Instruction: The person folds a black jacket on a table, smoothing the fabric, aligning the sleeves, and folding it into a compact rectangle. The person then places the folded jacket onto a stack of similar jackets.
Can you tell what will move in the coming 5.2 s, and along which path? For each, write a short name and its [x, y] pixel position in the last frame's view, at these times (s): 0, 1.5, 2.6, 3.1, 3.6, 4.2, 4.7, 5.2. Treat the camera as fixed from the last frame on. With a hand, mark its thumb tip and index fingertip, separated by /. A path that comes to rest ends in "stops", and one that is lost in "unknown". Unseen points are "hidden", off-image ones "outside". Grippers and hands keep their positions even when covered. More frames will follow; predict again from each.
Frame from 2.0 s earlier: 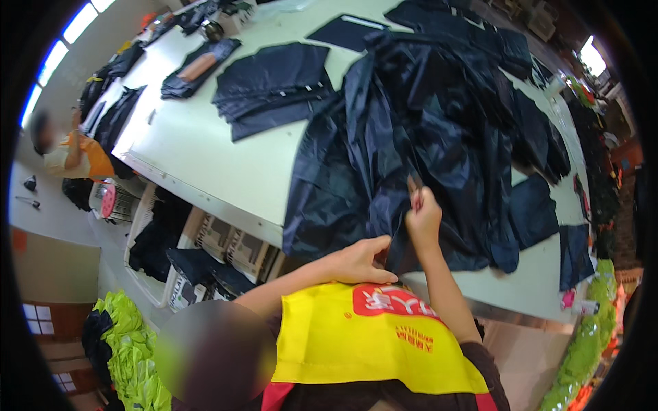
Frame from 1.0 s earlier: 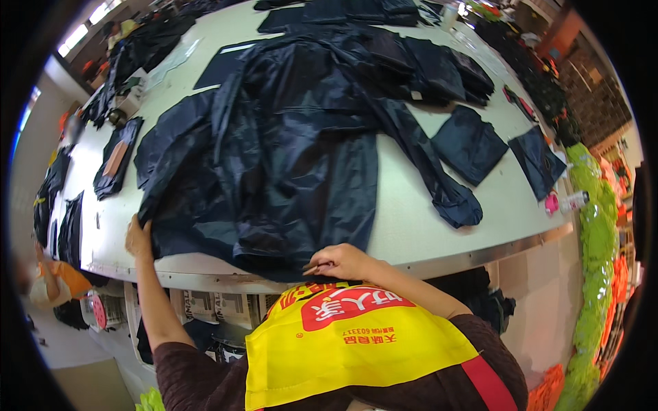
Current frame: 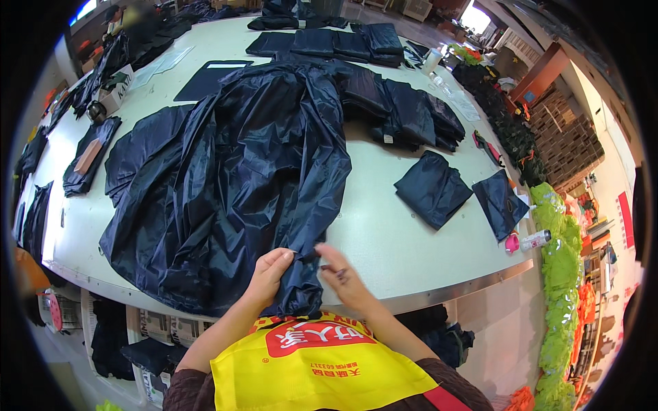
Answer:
dark navy rain jacket: [247, 185] [225, 208] [230, 214] stops
small red-handled thread snips: [335, 272] [291, 303] [300, 302] [351, 273] [325, 279] [317, 276] [324, 276] [326, 275]
left hand: [291, 256]/[299, 256] [276, 257]/[283, 235] [294, 288]/[297, 281] [296, 286]/[300, 280] [292, 286]/[297, 287] [290, 281]/[297, 282] [291, 281]/[299, 281] [290, 274]/[296, 276]
right hand: [321, 275]/[319, 251] [291, 306]/[294, 295] [306, 290]/[304, 284] [345, 281]/[342, 271] [321, 292]/[332, 277] [315, 288]/[326, 274] [312, 285]/[313, 273] [355, 312]/[351, 308]

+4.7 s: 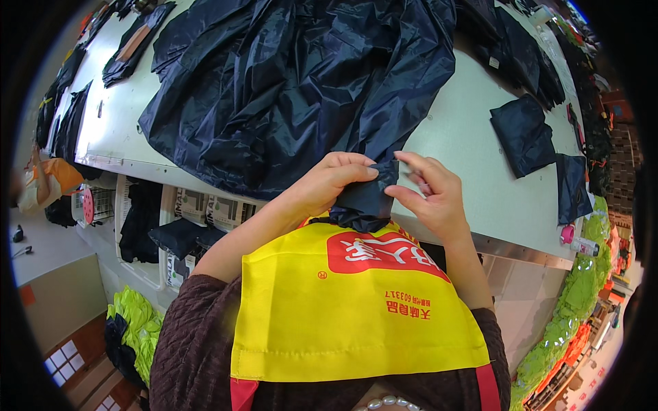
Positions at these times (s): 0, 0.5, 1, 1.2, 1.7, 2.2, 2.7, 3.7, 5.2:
dark navy rain jacket: [308, 78] [307, 78] [308, 80] [308, 80] [309, 80] [305, 72] [299, 75] [297, 89] [316, 94]
small red-handled thread snips: [414, 178] [415, 178] [416, 179] [413, 178] [408, 178] [390, 165] [435, 126] [468, 147] [529, 214]
left hand: [370, 173]/[380, 175] [371, 165]/[377, 169] [371, 168]/[381, 172] [371, 169]/[381, 172] [373, 171]/[383, 174] [361, 215]/[378, 189] [412, 169]/[402, 169] [406, 193]/[408, 158] [257, 256]/[271, 247]
right hand: [397, 184]/[402, 170] [439, 235]/[434, 228] [408, 191]/[422, 182] [405, 190]/[420, 182] [402, 189]/[416, 184] [389, 166]/[385, 170] [416, 130]/[424, 126] [463, 155]/[464, 152] [386, 152]/[362, 153]

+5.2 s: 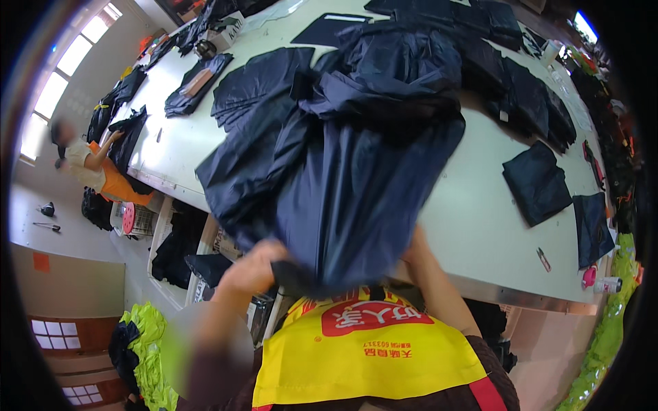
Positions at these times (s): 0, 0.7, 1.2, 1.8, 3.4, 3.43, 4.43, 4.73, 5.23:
dark navy rain jacket: [344, 154] [304, 196] [174, 302] [317, 109] [342, 155] [342, 156] [382, 158] [382, 168] [374, 166]
left hand: [281, 265]/[294, 265] [244, 238]/[239, 216] [83, 274]/[78, 254] [110, 115]/[104, 108] [229, 191]/[219, 179] [229, 190]/[220, 179] [362, 203]/[360, 200] [338, 205]/[335, 198] [350, 191]/[344, 188]
right hand: [406, 208]/[385, 209] [334, 310]/[316, 276] [253, 244]/[237, 245] [522, 99]/[489, 92] [448, 220]/[462, 200] [449, 221]/[462, 201] [383, 233]/[376, 223] [514, 208]/[518, 206] [485, 206]/[489, 208]

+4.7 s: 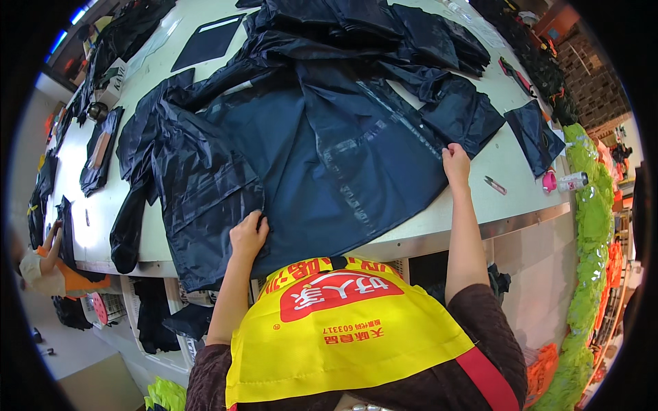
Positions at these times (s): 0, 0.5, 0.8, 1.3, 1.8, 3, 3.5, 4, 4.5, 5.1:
dark navy rain jacket: [293, 164] [282, 168] [267, 170] [265, 175] [263, 178] [248, 178] [234, 182] [235, 181] [216, 183] [225, 178]
left hand: [265, 219]/[260, 214] [269, 203]/[263, 202] [355, 167]/[350, 173] [352, 175]/[350, 178] [343, 163]/[344, 168] [352, 214]/[350, 221] [278, 231]/[259, 221] [263, 228]/[259, 221] [279, 253]/[290, 269] [273, 211]/[284, 215]
right hand: [443, 148]/[447, 144] [413, 159]/[417, 159] [364, 200]/[369, 200] [358, 198]/[360, 189] [356, 221]/[358, 221] [361, 209]/[354, 214] [330, 207]/[318, 206] [273, 199]/[271, 194] [264, 200]/[269, 190] [278, 208]/[287, 198]

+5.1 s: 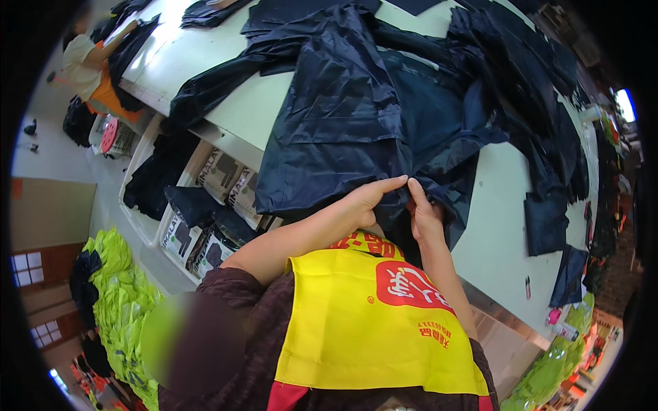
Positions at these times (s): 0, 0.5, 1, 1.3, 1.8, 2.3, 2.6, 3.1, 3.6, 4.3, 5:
dark navy rain jacket: [380, 118] [401, 129] [399, 127] [398, 128] [403, 130] [393, 143] [375, 132] [374, 121] [409, 159] [428, 156] [417, 166]
left hand: [402, 181]/[403, 190] [413, 187]/[416, 190] [416, 192]/[413, 199] [418, 197]/[413, 206] [404, 202]/[395, 203] [372, 213]/[356, 214] [335, 207]/[303, 199] [278, 125]/[265, 112] [323, 127]/[318, 122] [284, 113]/[282, 114] [299, 138]/[297, 125]
right hand: [411, 183]/[418, 179] [431, 200]/[429, 199] [429, 195]/[430, 198] [430, 197]/[424, 201] [421, 206]/[423, 203] [497, 151]/[501, 142] [514, 151]/[516, 136] [517, 252]/[519, 258] [492, 189]/[493, 181] [541, 178]/[538, 181] [495, 202]/[501, 192]

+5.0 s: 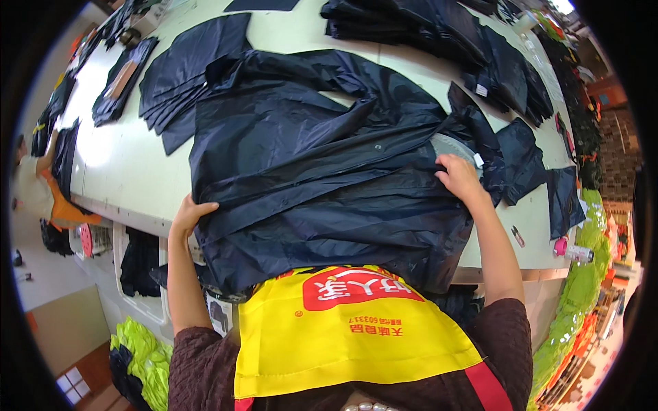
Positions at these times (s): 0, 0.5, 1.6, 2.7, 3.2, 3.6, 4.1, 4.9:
dark navy rain jacket: [334, 180] [308, 187] [336, 183] [336, 173] [331, 174] [327, 173] [289, 178] [287, 167]
left hand: [216, 204]/[213, 188] [218, 203]/[216, 187] [213, 182]/[208, 184] [376, 162]/[373, 158] [378, 165]/[363, 158] [369, 166]/[364, 158] [209, 216]/[206, 209] [202, 191]/[199, 186]
right hand: [441, 175]/[444, 160] [399, 227]/[403, 217] [472, 160]/[474, 164] [443, 156]/[442, 151] [444, 157]/[446, 155] [441, 152]/[447, 147] [286, 192]/[278, 187] [292, 170]/[296, 171]

